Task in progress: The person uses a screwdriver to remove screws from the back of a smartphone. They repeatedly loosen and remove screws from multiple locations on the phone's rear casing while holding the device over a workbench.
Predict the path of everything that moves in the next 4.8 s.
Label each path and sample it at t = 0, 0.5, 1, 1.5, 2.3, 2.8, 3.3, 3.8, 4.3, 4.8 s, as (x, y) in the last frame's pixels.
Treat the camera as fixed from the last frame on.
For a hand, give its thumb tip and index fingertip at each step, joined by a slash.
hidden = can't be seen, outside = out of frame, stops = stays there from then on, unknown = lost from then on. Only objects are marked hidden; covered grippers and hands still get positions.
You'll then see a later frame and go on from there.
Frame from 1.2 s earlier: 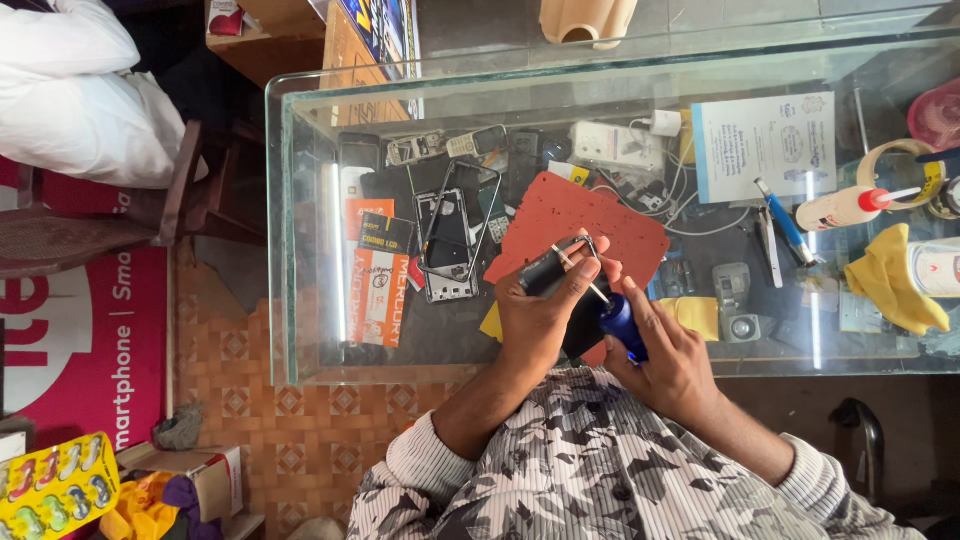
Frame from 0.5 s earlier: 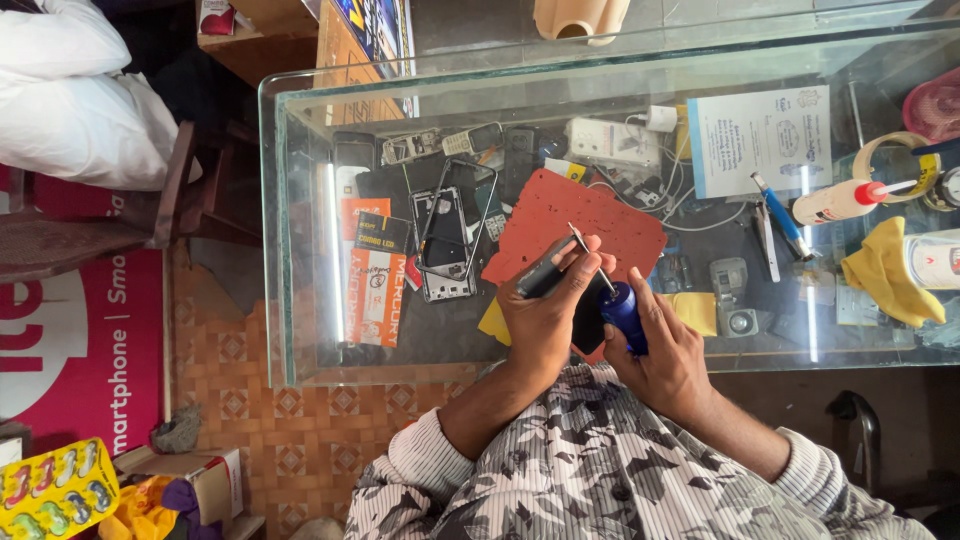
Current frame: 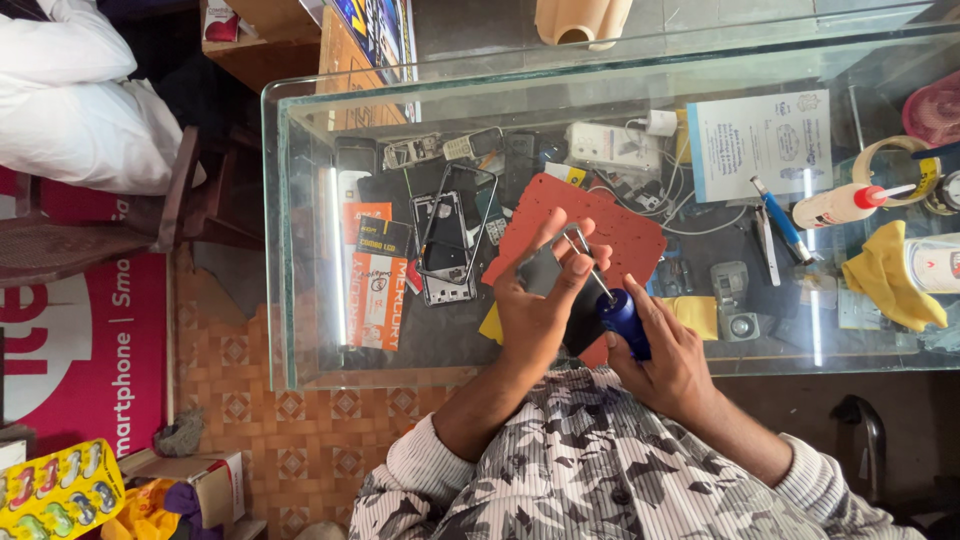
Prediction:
black smartphone back casing: (569, 293) (576, 310) (576, 308) (576, 309) (574, 309) (574, 309) (575, 306) (572, 305) (589, 296) (578, 282)
blue electric screwdriver: (619, 316) (618, 321) (619, 317) (619, 315) (618, 317) (617, 319) (617, 318) (636, 315) (662, 291) (640, 313)
left hand: (582, 262)/(559, 214) (579, 262)/(584, 237) (584, 258)/(601, 238) (585, 256)/(610, 245) (585, 259)/(609, 251) (588, 262)/(608, 242) (594, 266)/(607, 247) (581, 258)/(591, 228) (593, 299)/(603, 273) (593, 293)/(576, 243)
right hand: (611, 337)/(632, 276) (613, 336)/(630, 279) (617, 333)/(627, 275) (616, 330)/(629, 272) (615, 334)/(627, 275) (612, 335)/(626, 275) (610, 337)/(630, 275) (624, 333)/(648, 267) (661, 293)/(635, 272) (637, 330)/(644, 276)

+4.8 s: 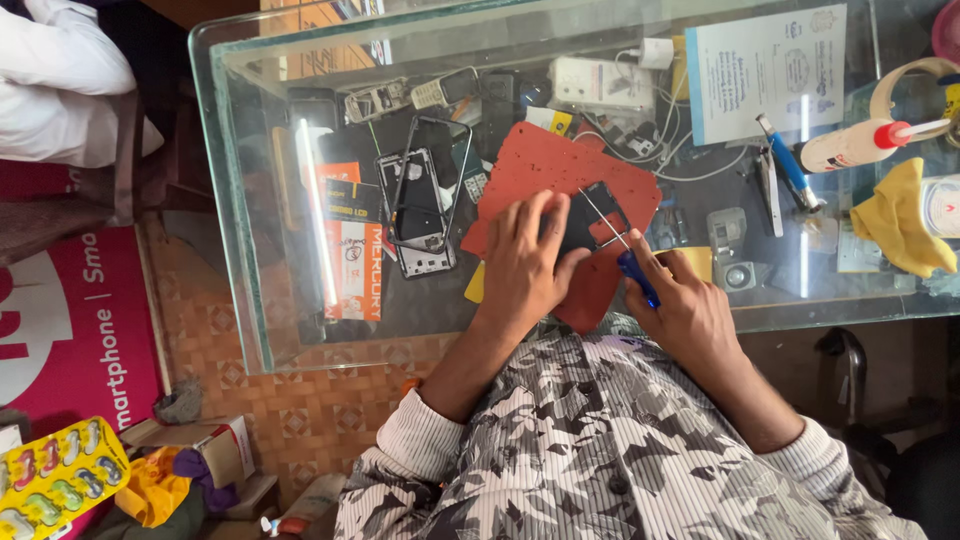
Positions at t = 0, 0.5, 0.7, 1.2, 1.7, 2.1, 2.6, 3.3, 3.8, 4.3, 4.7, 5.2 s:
black smartphone back casing: (567, 240) (568, 238) (569, 238) (565, 239) (564, 238) (565, 237) (568, 238) (566, 251) (562, 278) (565, 275) stops
blue electric screwdriver: (633, 268) (635, 270) (635, 271) (634, 275) (626, 276) (628, 273) (627, 271) (629, 278) (644, 308) stops
left hand: (584, 250)/(564, 198) (589, 254)/(577, 208) (588, 256)/(577, 209) (591, 257)/(559, 194) (591, 259)/(551, 196) (591, 258)/(562, 196) (592, 256)/(571, 192) (591, 268)/(570, 202) (587, 297)/(573, 234) stops
right hand: (630, 286)/(637, 230) (632, 284)/(642, 231) (630, 284)/(640, 233) (630, 289)/(635, 234) (621, 288)/(624, 237) (618, 286)/(628, 235) (620, 283)/(630, 232) (627, 293)/(640, 235) (638, 330)/(658, 279) stops

